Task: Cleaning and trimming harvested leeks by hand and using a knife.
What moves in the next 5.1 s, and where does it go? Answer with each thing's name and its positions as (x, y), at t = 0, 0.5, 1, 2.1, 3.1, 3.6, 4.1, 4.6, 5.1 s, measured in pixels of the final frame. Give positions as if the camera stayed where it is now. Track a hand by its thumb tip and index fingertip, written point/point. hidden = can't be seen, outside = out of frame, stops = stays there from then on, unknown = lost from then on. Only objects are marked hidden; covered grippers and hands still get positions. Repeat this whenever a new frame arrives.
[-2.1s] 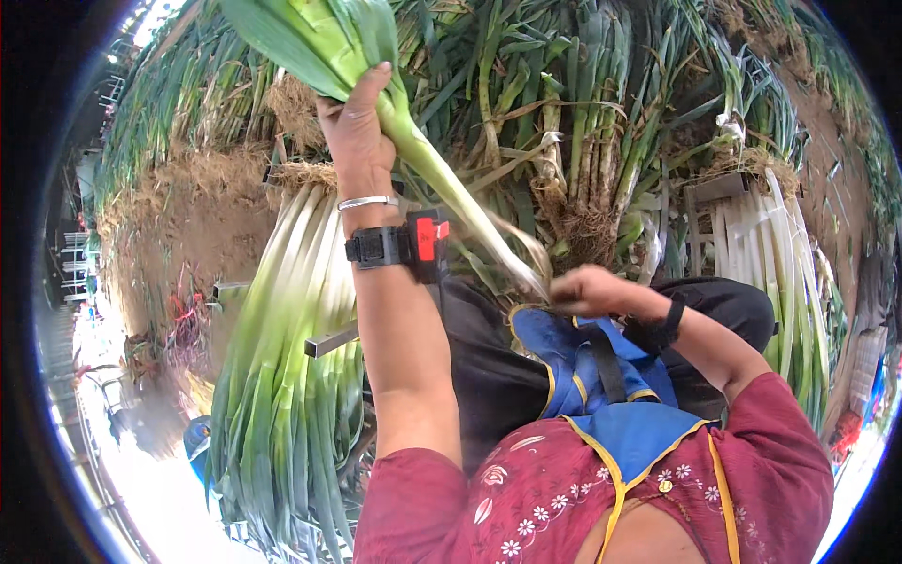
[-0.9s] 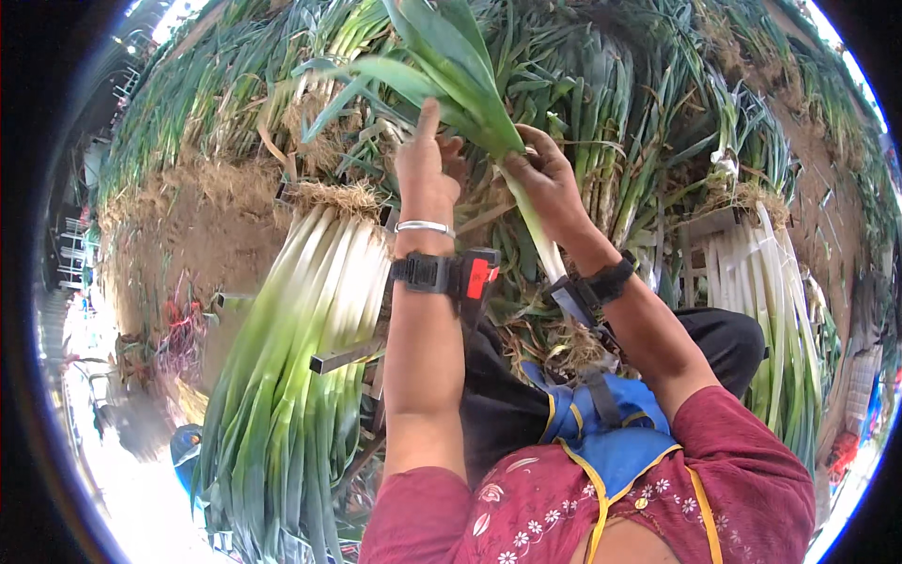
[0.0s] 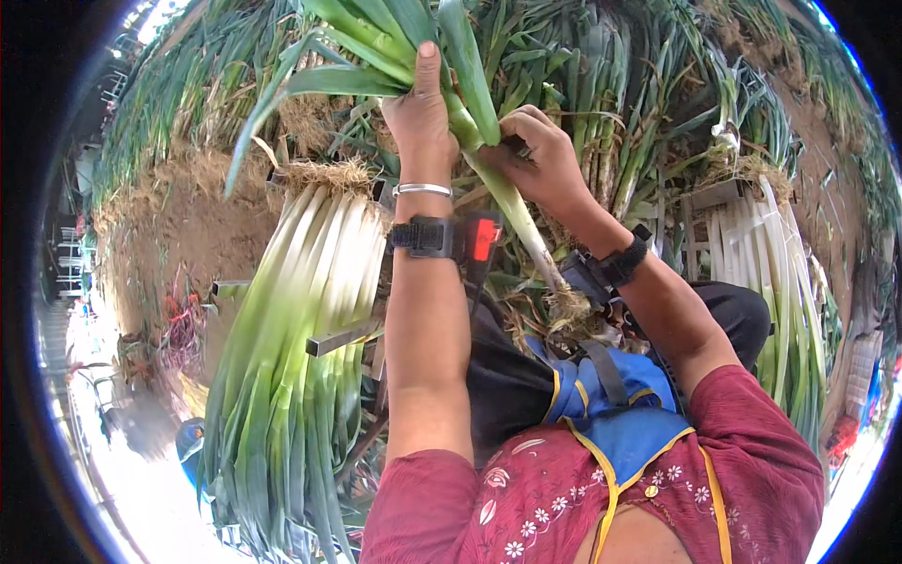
large leek with long white stalk: (459, 124) (431, 123) (394, 138) (395, 138) (353, 124) (304, 197) (325, 202) (389, 172) (510, 157)
left hand: (430, 44)/(417, 48) (404, 47)/(402, 58) (353, 63)/(357, 75) (291, 99)/(360, 48) (239, 155)/(305, 70) (157, 286)/(159, 210) (237, 291)/(227, 258) (322, 130)/(346, 120) (404, 127)/(452, 121)
right hand: (486, 150)/(499, 134) (520, 170)/(521, 165) (573, 331)/(568, 318) (477, 247)/(473, 239) (497, 237)/(485, 196) (480, 225)/(462, 198) (500, 241)/(478, 215) (522, 260)/(505, 235) (516, 182)/(512, 151)

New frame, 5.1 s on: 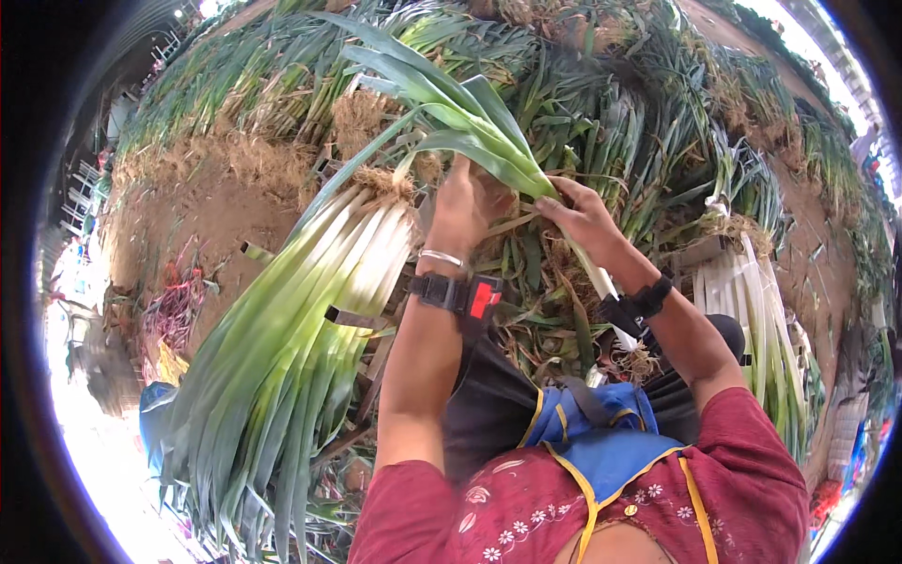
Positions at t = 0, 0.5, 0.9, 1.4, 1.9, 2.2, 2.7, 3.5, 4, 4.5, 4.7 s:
large leek with long white stalk: (536, 186) (523, 178) (511, 182) (533, 198) (519, 196) (501, 182) (487, 168) (439, 166) (381, 184) stops
long outer leek leaf: hidden hidden hidden (546, 188) (712, 187) (618, 241) (542, 286) stops
left hand: (460, 147)/(495, 152) (485, 130)/(501, 131) (493, 136)/(487, 132) (539, 166)/(516, 155) (528, 164)/(497, 160) (502, 145)/(492, 147) (495, 132)/(477, 130) (390, 125)/(428, 102) (303, 160)/(339, 111) (292, 163)/(311, 140) (294, 157)/(312, 139)
right hand: (539, 203)/(537, 183) (529, 213)/(520, 201) (510, 198)/(524, 172) (545, 222)/(562, 217) (732, 180)/(713, 171) (625, 264)/(623, 253) (545, 253)/(541, 250) (577, 211)/(567, 203) (631, 289)/(631, 286) (624, 286)/(619, 264) (575, 266)/(564, 264)

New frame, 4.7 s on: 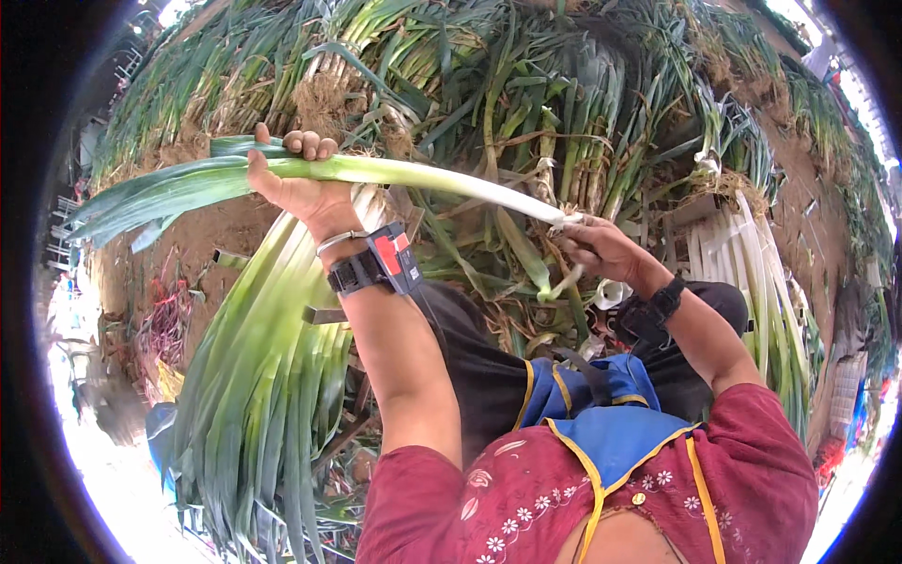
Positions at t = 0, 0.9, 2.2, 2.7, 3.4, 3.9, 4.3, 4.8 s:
large leek with long white stalk: (345, 169) (381, 129) (283, 151) (173, 250) (180, 311) (238, 306) (240, 302) (250, 293)
left hand: (248, 155)/(268, 131) (400, 90)/(346, 119) (239, 145)/(216, 141) (86, 351)/(80, 303) (103, 422)/(106, 412) (183, 409)/(187, 411) (188, 408)/(195, 406) (235, 322)/(225, 306)
right hand: (567, 233)/(555, 232) (420, 169)/(416, 115) (484, 185)/(467, 139) (371, 180)/(346, 156) (274, 209)/(255, 202) (304, 208)/(287, 208) (316, 210)/(293, 213) (317, 209)/(294, 209)

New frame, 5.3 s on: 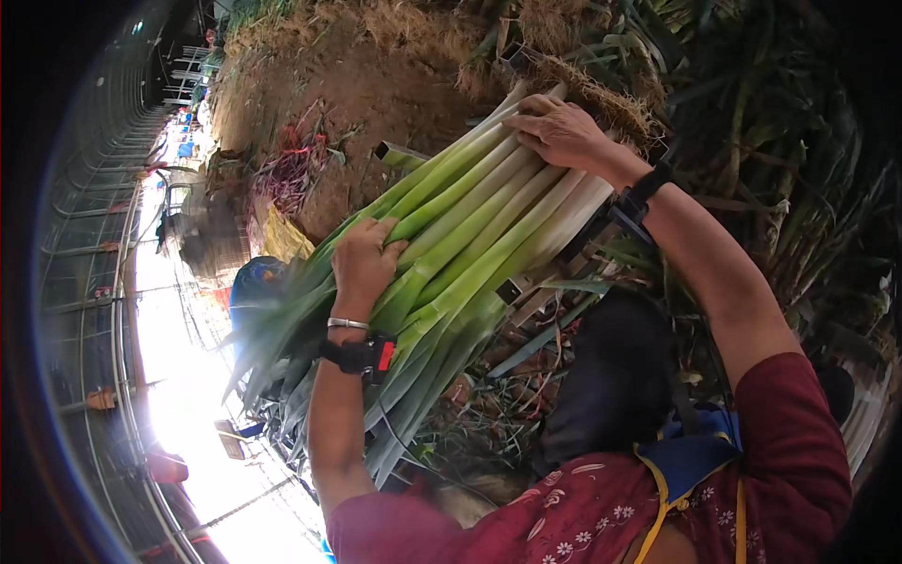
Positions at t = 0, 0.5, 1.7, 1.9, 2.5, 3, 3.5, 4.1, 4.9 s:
large leek with long white stalk: (420, 216) (454, 185) hidden hidden hidden hidden hidden hidden hidden
thin leek with muddy roots: hidden hidden (858, 236) (858, 249) (879, 254) (857, 236) (880, 249) hidden (865, 380)
unpeeled leek with muddy roots: hidden hidden (827, 197) (825, 208) (841, 197) (835, 198) (844, 211) (845, 234) (841, 252)
left hand: (402, 246)/(394, 225) (395, 244)/(388, 217) (811, 280)/(819, 232) (802, 270)/(777, 241) (791, 276)/(787, 278) (797, 275)/(797, 281) (795, 260)/(797, 264) (834, 259)/(830, 267) (881, 293)/(871, 292)
right hand: (521, 137)/(508, 123) (587, 131)/(576, 108) (833, 262)/(817, 252) (804, 271)/(796, 274) (818, 282)/(806, 283) (807, 260)/(796, 264) (860, 275)/(855, 275) (867, 376)/(864, 381) (799, 416)/(798, 389)

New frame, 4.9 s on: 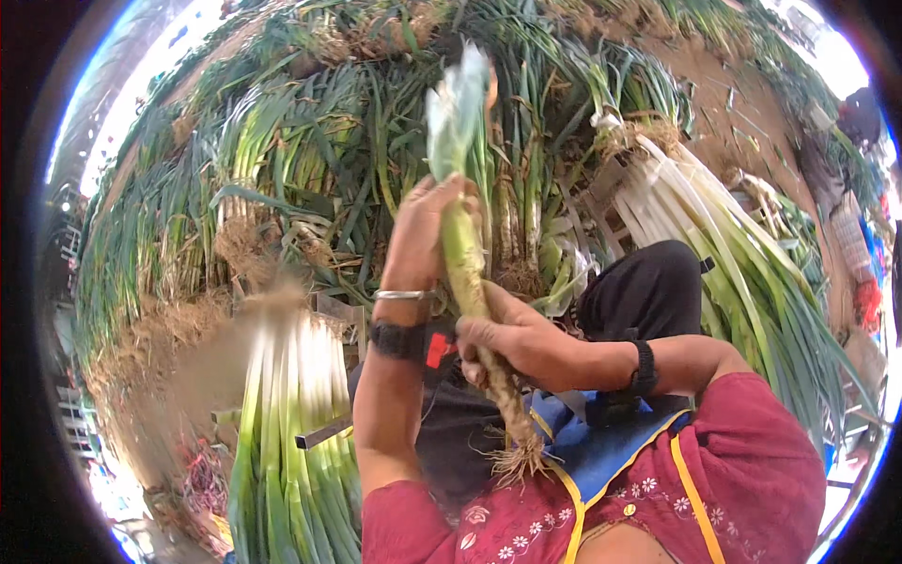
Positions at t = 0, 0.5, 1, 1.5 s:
thin leek with muddy roots: (459, 233) (387, 205) stops
left hand: (456, 173)/(466, 180) (340, 186)/(330, 187) (354, 201)/(355, 198) (362, 194)/(365, 189)
right hand: (460, 321)/(455, 309) (417, 252)/(413, 246) (497, 242)/(513, 227) (495, 223)/(502, 220)

